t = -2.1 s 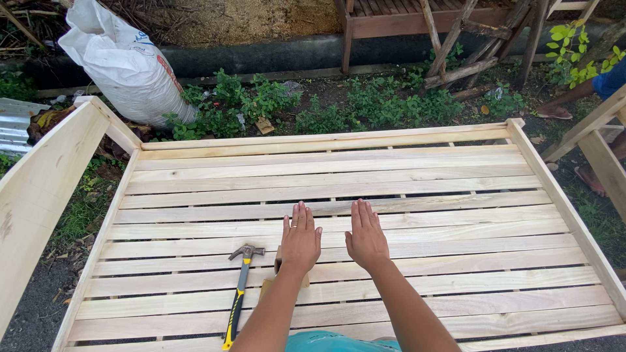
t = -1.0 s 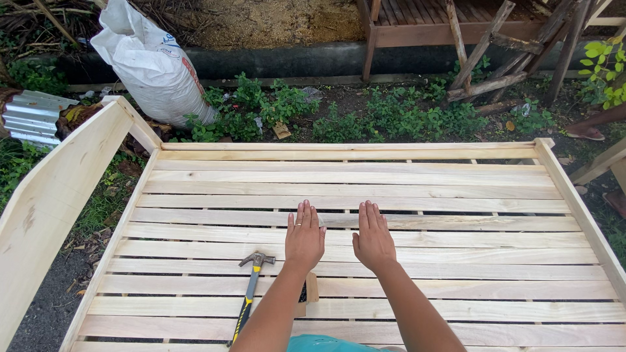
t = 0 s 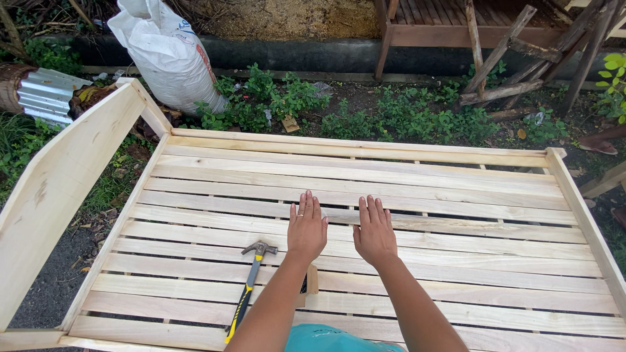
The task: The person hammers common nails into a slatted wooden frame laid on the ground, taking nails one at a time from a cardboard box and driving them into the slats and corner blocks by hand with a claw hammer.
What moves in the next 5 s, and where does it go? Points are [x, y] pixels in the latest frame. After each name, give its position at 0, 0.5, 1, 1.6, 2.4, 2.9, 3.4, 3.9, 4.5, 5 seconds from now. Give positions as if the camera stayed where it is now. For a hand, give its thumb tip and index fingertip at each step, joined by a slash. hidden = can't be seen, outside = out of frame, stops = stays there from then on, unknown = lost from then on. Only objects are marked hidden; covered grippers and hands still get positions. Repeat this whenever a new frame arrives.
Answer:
claw hammer with yellow, grey and black handle: [250, 284] [250, 284] [250, 284] [250, 284] [249, 280] [283, 253] [359, 309] [371, 317] [382, 308] [384, 300]
short brown wooden block: [270, 303] [270, 303] [270, 303] [270, 312] [265, 324] [251, 307] [249, 299] stops
small steel nail: hidden hidden hidden hidden hidden hidden hidden hidden [288, 278] [365, 308]
left hand: [330, 212]/[316, 190] [316, 221]/[300, 198] [275, 244]/[262, 221] [280, 328]/[254, 305] [277, 340]/[259, 316] [258, 322]/[242, 300] [301, 288]/[303, 289] [294, 283]/[294, 286] [294, 274]/[292, 277] [366, 310]/[367, 308]
right hand: [354, 224]/[362, 193] [348, 230]/[356, 200] [335, 241]/[340, 212] [281, 323]/[277, 317] [240, 290]/[247, 288] [286, 271]/[298, 248] [347, 315]/[352, 325] [353, 324]/[362, 336] [364, 311]/[369, 320] [367, 299]/[369, 310]

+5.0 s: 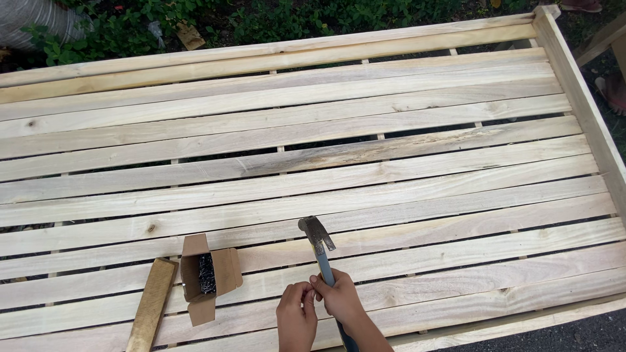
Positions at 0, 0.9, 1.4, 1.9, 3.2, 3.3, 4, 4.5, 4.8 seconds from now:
claw hammer with yellow, grey and black handle: [330, 279] [354, 285] [365, 245] stops
long pale wooden slat: [323, 332] [323, 332] [323, 332] [302, 332] [298, 337] stops
long pinkish wooden slat: [274, 313] [274, 313] [274, 313] [274, 313] [295, 308] [295, 308] [296, 300] stops
small steel nail: [310, 286] [263, 314] hidden hidden hidden hidden hidden hidden hidden
left hand: [312, 288]/[312, 286] [262, 306]/[266, 308] [281, 335]/[279, 330] [285, 339]/[284, 339] [275, 305]/[272, 303] [275, 289]/[274, 287] [275, 285]/[273, 286] [287, 336]/[285, 331] [287, 334]/[285, 330]
right hand: [311, 275]/[316, 288] [337, 278]/[343, 280] [352, 238]/[354, 222] [316, 335]/[322, 307] [305, 303]/[316, 268] [300, 291]/[310, 256] [310, 272]/[310, 254] outside/[331, 308] outside/[331, 309]

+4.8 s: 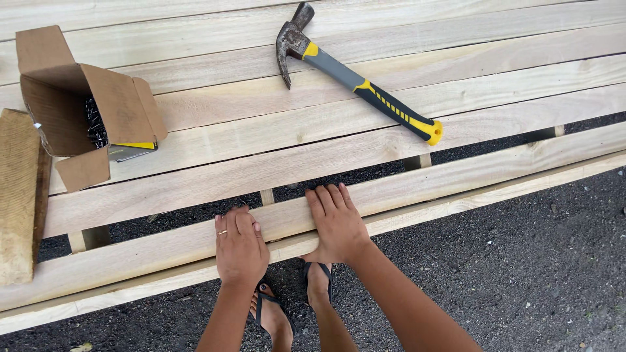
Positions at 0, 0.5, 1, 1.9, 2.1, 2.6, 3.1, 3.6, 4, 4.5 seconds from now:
claw hammer with yellow, grey and black handle: [359, 85] [359, 85] [359, 85] [359, 85] [359, 85] [359, 85] [364, 84] outside stops
open cardboard box of nails: [81, 111] [81, 111] [81, 111] [81, 111] [81, 111] [81, 111] [87, 107] [69, 6] stops
short brown wooden block: [18, 196] [18, 196] [18, 196] [23, 178] [23, 174] outside stops
long pale wooden slat: [274, 221] [277, 223] [276, 232] [279, 221] [278, 222] [257, 169] [261, 170] [261, 170] [265, 176] [255, 146]
left hand: [256, 220]/[252, 215] [258, 200]/[253, 199] [257, 218]/[253, 217] [80, 222]/[76, 222] [75, 222]/[74, 220] [93, 197]/[88, 198] [172, 148]/[172, 153] [171, 81]/[169, 82] [210, 105]/[211, 102] [84, 59]/[51, 30]
right hand: [302, 259]/[312, 187] [329, 220]/[325, 198] [334, 222]/[327, 218] [225, 235]/[249, 218] [219, 238]/[253, 223] [208, 177]/[234, 161] [369, 100]/[388, 74] [304, 71]/[305, 40] [315, 188]/[314, 141] [319, 154]/[308, 108]

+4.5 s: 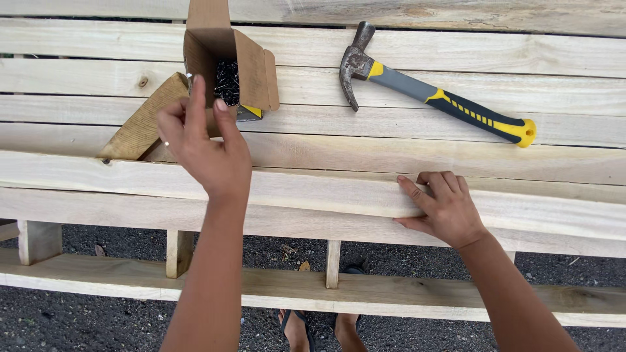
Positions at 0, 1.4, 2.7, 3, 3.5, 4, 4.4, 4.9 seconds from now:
long pale wooden slat: [335, 195] [340, 134] stops
long pinkish wooden slat: [335, 227] [336, 228] [334, 267] [332, 264] [335, 241] [330, 266] [338, 267] [333, 261]
left hand: [221, 106]/[204, 81] [273, 238]/[285, 197] [312, 231]/[300, 247] [311, 228]/[294, 254] [306, 245]/[289, 214] [288, 259]/[282, 236] [334, 256]/[322, 231] [325, 293]/[317, 234]
right hand: [394, 218]/[396, 173] [400, 251]/[408, 210] [394, 259]/[400, 245] [388, 255]/[406, 252] [386, 260]/[400, 215] [408, 263]/[418, 248] [356, 307]/[381, 241] [343, 293]/[354, 238]

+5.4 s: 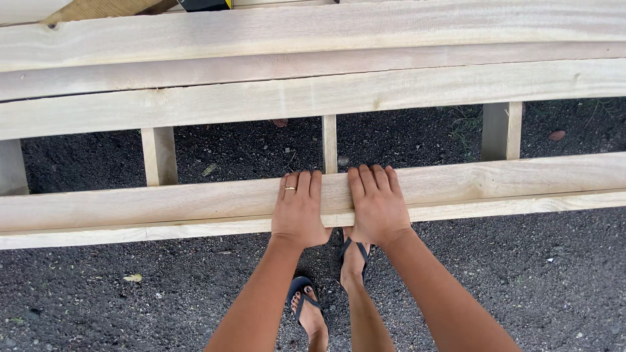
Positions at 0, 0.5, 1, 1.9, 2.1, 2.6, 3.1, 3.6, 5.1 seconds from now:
long pale wooden slat: [329, 27] [329, 27] [329, 27] [329, 27] [329, 27] [329, 27] [329, 27] [325, 44] [329, 148]
small steel nail: hidden hidden hidden hidden hidden hidden outside [315, 112] [244, 161]
left hand: [327, 221]/[315, 169] [329, 229]/[315, 173] [312, 147]/[298, 131] outside/[227, 2] [223, 4]/[224, 3] outside outside [316, 107]/[331, 122] [241, 153]/[249, 150]
right hand: [348, 218]/[355, 166] [348, 221]/[358, 167] [325, 194]/[339, 154] [307, 63]/[305, 56] [295, 39]/[294, 34] [316, 10]/[314, 0] outside [350, 73]/[350, 31] [372, 170]/[360, 121]

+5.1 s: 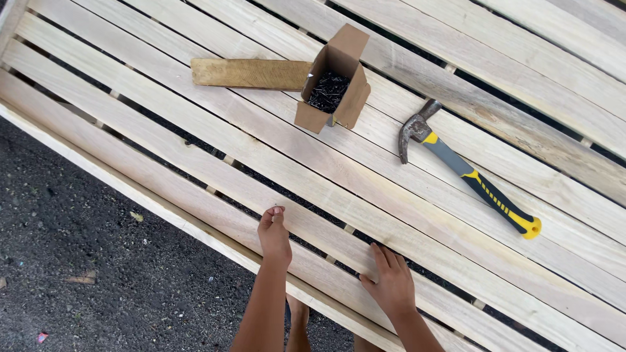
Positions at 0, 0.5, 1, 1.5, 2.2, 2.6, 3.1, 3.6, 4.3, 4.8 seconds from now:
claw hammer with yellow, grey and black handle: [469, 175] [469, 175] [464, 197] [400, 297] [382, 327] [383, 326] [383, 325] [380, 328] [378, 313] [370, 307]
small steel nail: [277, 207] [327, 207] [298, 220] [319, 266] [323, 264] [324, 263] [324, 262] [327, 266] stops
left hand: [279, 201]/[285, 201] [330, 203]/[332, 204] [303, 216]/[300, 208] [319, 266]/[317, 265] [321, 262]/[320, 262] [322, 263]/[322, 262] [320, 262]/[321, 261] [325, 267]/[323, 267] stops
right hand: [360, 274]/[372, 236] [419, 196]/[427, 176] [440, 180]/[452, 165] [373, 284]/[381, 284] [356, 305]/[364, 307] [359, 304]/[367, 305] [358, 302]/[366, 304] [363, 297]/[362, 292] [362, 317]/[366, 310] [364, 310]/[366, 304]

